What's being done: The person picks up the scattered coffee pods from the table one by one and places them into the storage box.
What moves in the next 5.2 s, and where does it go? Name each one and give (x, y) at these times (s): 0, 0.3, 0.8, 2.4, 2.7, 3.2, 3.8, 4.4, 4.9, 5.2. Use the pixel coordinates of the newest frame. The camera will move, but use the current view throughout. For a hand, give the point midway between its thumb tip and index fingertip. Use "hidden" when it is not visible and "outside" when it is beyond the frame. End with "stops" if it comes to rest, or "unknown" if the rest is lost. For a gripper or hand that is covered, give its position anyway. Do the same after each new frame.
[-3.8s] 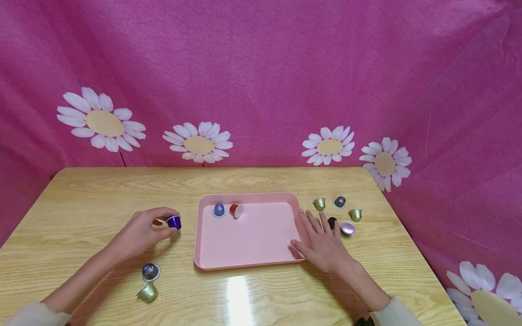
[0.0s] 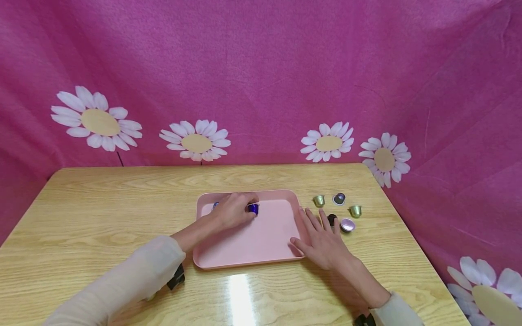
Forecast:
dark gray coffee pod: (149, 272) (149, 272) (149, 272) (149, 272) (149, 272) (149, 272) (150, 270) (150, 270) (152, 264) (160, 253)
left hand: (260, 208) (258, 202) (237, 196) (166, 254) (166, 256) (164, 262) (164, 261) (163, 263) (166, 258) (172, 247)

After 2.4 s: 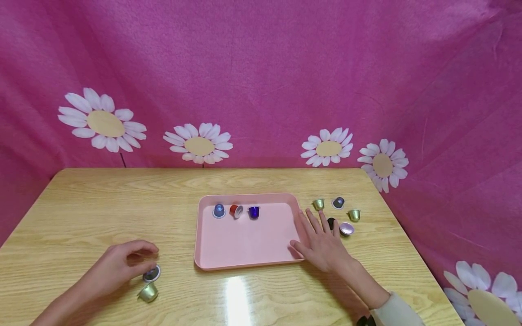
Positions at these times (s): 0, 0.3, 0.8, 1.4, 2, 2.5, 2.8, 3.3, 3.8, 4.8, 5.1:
dark gray coffee pod: (152, 273) (152, 273) (151, 271) (152, 270) (152, 269) (155, 264) (162, 253) (187, 225) (214, 215) (254, 209) (261, 207)
left hand: (168, 255) (168, 256) (165, 262) (166, 261) (165, 263) (167, 258) (174, 247) (196, 224) (222, 214) (261, 208) (268, 207)

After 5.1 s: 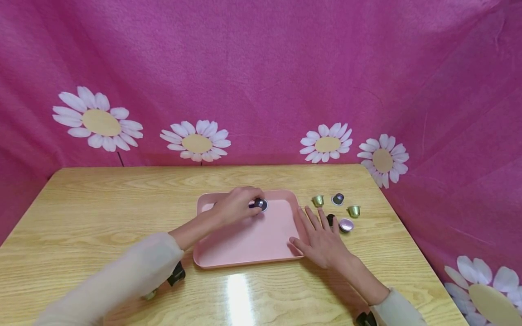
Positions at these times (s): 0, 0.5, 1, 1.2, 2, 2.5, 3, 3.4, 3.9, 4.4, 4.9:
left hand: (267, 204) (273, 206) (270, 207) (268, 207) (266, 205) (263, 197) (237, 194) (211, 203) (181, 241) (166, 276) (163, 285)

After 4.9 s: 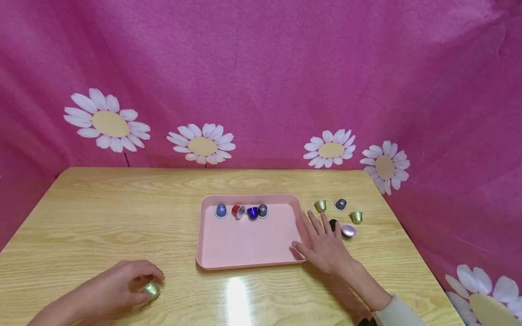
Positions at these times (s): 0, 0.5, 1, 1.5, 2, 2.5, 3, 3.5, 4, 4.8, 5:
gold coffee pod: (151, 289) (150, 291) (150, 290) (164, 267) (187, 233) (213, 217) (237, 212) (256, 207) (273, 206) (275, 209) (275, 212)
left hand: (167, 285) (166, 287) (165, 288) (177, 266) (199, 233) (223, 218) (246, 211) (263, 206) (278, 207) (281, 211) (280, 213)

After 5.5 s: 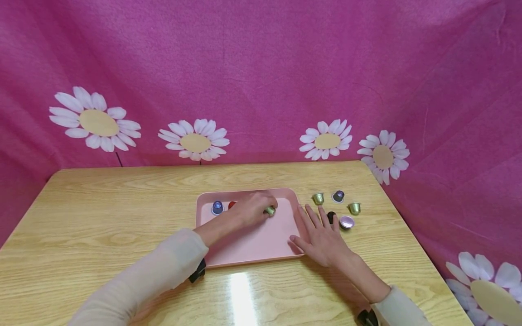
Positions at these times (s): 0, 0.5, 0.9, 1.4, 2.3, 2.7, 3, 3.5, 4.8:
left hand: (275, 212) (276, 210) (275, 207) (249, 206) (218, 231) (217, 231) unknown

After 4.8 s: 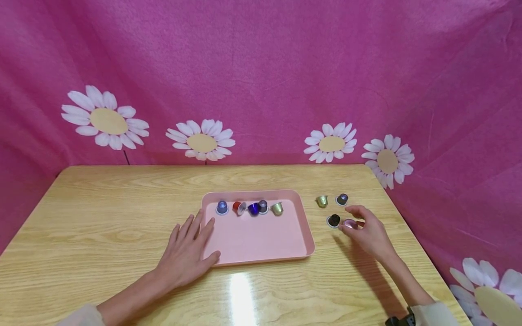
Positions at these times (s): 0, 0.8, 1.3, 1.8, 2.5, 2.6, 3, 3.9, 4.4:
brown coffee pod with silver lid: (349, 225) (350, 227) (352, 225) (342, 216) (309, 205) (303, 203) (281, 203) (242, 211) (228, 216)
right hand: (343, 215) (345, 225) (347, 223) (337, 214) (305, 204) (301, 203) (279, 203) (241, 212) (230, 219)

